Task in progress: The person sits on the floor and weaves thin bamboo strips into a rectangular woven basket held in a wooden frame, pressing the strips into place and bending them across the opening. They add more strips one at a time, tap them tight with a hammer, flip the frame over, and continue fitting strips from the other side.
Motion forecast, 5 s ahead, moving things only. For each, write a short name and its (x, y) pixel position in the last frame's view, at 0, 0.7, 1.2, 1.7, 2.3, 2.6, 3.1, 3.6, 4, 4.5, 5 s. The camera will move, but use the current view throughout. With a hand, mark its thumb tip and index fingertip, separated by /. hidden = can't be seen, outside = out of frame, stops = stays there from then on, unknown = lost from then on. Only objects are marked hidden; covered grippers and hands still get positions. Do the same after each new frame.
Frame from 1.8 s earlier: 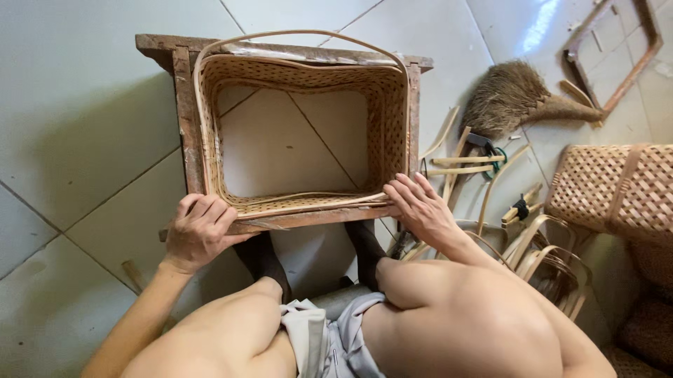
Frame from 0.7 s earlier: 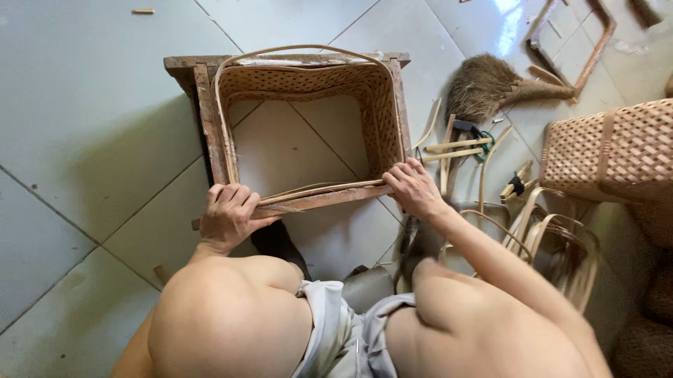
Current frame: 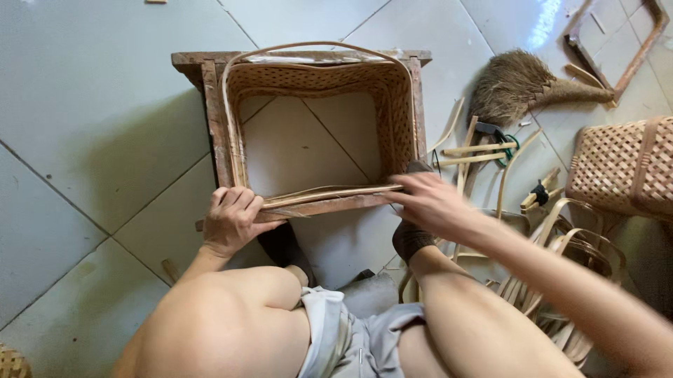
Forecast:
thin bamboo strip loop: (318, 43) (310, 77) (311, 111) (318, 117) (314, 102) (305, 107) (320, 123) (322, 125) (327, 153) (338, 154) (350, 137)
left hand: (279, 222)/(258, 203) (273, 225)/(250, 209) (219, 124)/(198, 123) (219, 112)/(195, 123) (255, 98)/(248, 77) (312, 93)/(318, 85) (320, 117)/(311, 114) (319, 120)/(313, 113) (309, 137)/(308, 129) (324, 133)/(316, 125) (348, 143)/(343, 133)
right hand: (397, 214)/(383, 193) (294, 62)/(286, 59) (294, 95)/(293, 90) (299, 100)/(302, 98) (296, 89)/(291, 82) (382, 95)/(385, 79) (405, 137)/(413, 128) (405, 140)/(415, 129) (403, 135)/(405, 131) (400, 138)/(412, 123) (402, 112)/(405, 109)

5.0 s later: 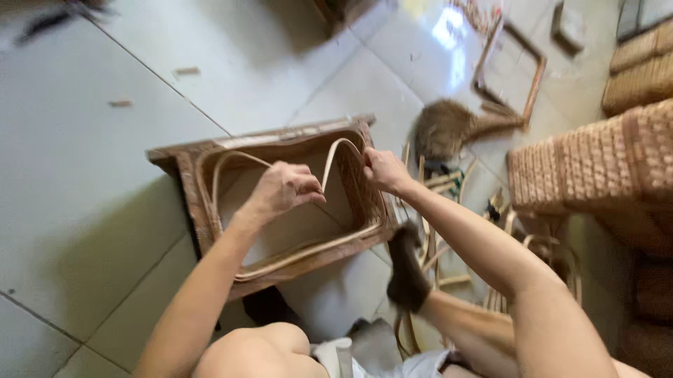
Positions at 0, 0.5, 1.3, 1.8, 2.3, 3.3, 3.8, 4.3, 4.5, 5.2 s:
thin bamboo strip loop: (322, 192) (401, 217) (465, 253) stops
thin bamboo strip loop: hidden hidden hidden (533, 299) (402, 117) (281, 121) (278, 121) (274, 126) (276, 126) (271, 115)
left hand: (324, 201)/(318, 193) (321, 158)/(324, 122) (313, 271)/(323, 258) (319, 265)/(328, 253) (283, 246)/(284, 232) (262, 288)/(241, 266) (261, 289)/(239, 271) (251, 310)/(231, 287) (247, 312)/(228, 294) (252, 304)/(235, 291)
right hand: (364, 165)/(366, 162) (428, 139)/(424, 140) (532, 315)/(535, 312) (535, 304)/(531, 304) (383, 246)/(368, 232) (322, 246)/(305, 241) (324, 251)/(304, 246) (318, 261)/(303, 256) (320, 267)/(302, 259) (355, 141)/(357, 139)

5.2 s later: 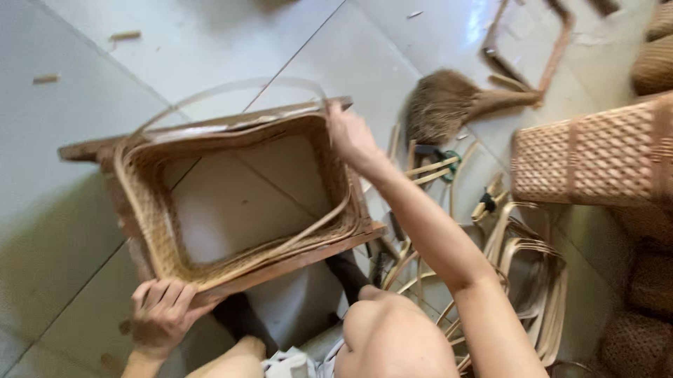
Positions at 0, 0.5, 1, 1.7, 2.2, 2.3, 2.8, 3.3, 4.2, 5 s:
thin bamboo strip loop: (226, 87) (227, 100) (229, 99) (228, 102) (229, 104) (230, 104) (221, 104) (218, 102) (258, 153) (241, 145)
left hand: (213, 301)/(192, 289) (216, 302)/(194, 289) (222, 294)/(195, 287) (223, 288)/(197, 279) (227, 286)/(199, 275) (227, 286)/(199, 275) (227, 286)/(200, 272) (227, 288)/(202, 269) (156, 206)/(129, 211) (243, 153)/(250, 121)
right hand: (332, 119)/(335, 115) (337, 136)/(339, 133) (363, 246)/(342, 215) (360, 235)/(347, 219) (342, 241)/(331, 225) (320, 246)/(310, 233) (326, 254)/(309, 238) (249, 109)/(213, 88) (256, 158)/(253, 153) (272, 183)/(254, 177)

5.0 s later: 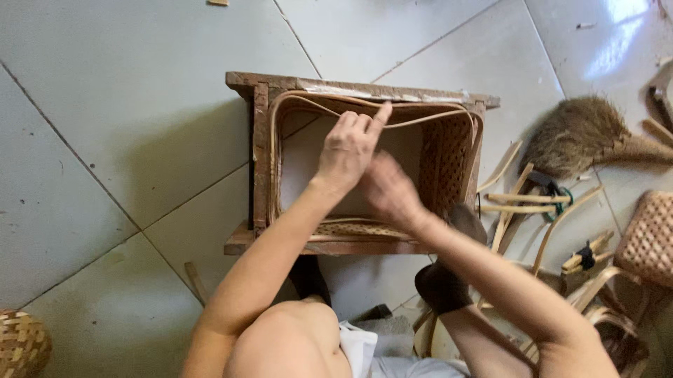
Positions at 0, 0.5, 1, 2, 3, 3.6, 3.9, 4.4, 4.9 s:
left hand: (366, 132)/(388, 103) (379, 144)/(386, 133) (373, 132)/(381, 123) (383, 117)/(385, 116) (385, 127)/(379, 123) (378, 132)/(375, 126) (375, 138)/(370, 134) (375, 132)/(374, 118) (396, 133)/(373, 92)
right hand: (378, 169)/(365, 158) (264, 156)/(275, 160) (260, 154)/(270, 158) (458, 183)/(474, 168) (475, 211)/(488, 202) (450, 209)/(443, 182) (451, 155)/(476, 116) (460, 157)/(474, 115) (339, 251)/(348, 239)

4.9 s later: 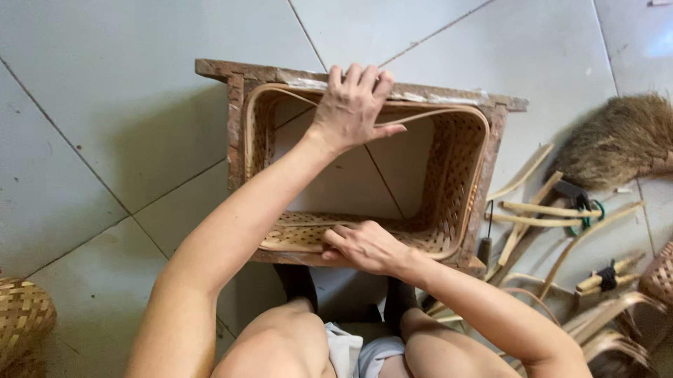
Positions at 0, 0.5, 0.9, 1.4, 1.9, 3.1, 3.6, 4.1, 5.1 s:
thin bamboo strip loop: (368, 123) (369, 122) (369, 123) (368, 112) (367, 106) (370, 108) (370, 110) stops
left hand: (401, 128)/(377, 78) (403, 129)/(374, 85) (399, 130)/(376, 86) (402, 127)/(376, 88) (249, 121)/(229, 112) (255, 216)/(251, 214) (259, 216)/(255, 214) (260, 218)/(255, 217) (258, 211)/(257, 207)
right hand: (326, 256)/(338, 243) (324, 253)/(338, 238) (324, 245)/(336, 233) (324, 250)/(341, 239) (366, 116)/(362, 101) (336, 240)/(332, 231) (333, 240)/(331, 230) stops

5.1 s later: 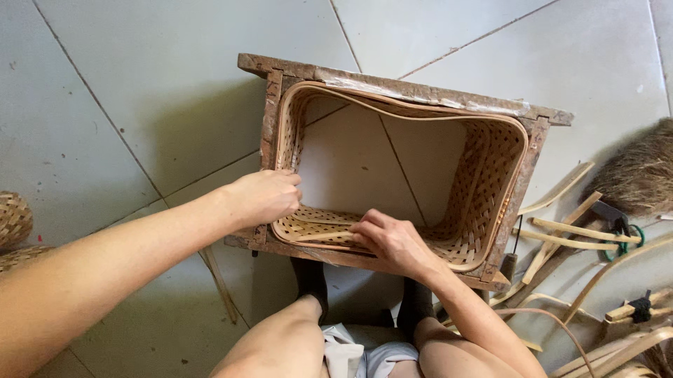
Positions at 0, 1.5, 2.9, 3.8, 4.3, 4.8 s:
hammer with wooden handle: (568, 254) (568, 254) (559, 263) outside (375, 176) (392, 119)
left hand: (282, 207)/(281, 203) (259, 188)/(253, 160) (255, 208)/(245, 174) (284, 201)/(267, 163) (290, 201)/(276, 159) (290, 200)/(276, 159)
right hand: (356, 243)/(355, 230) (432, 201)/(431, 187) (606, 208)/(625, 212) (671, 182)/outside (327, 170)/(292, 141) (339, 96)/(311, 62)

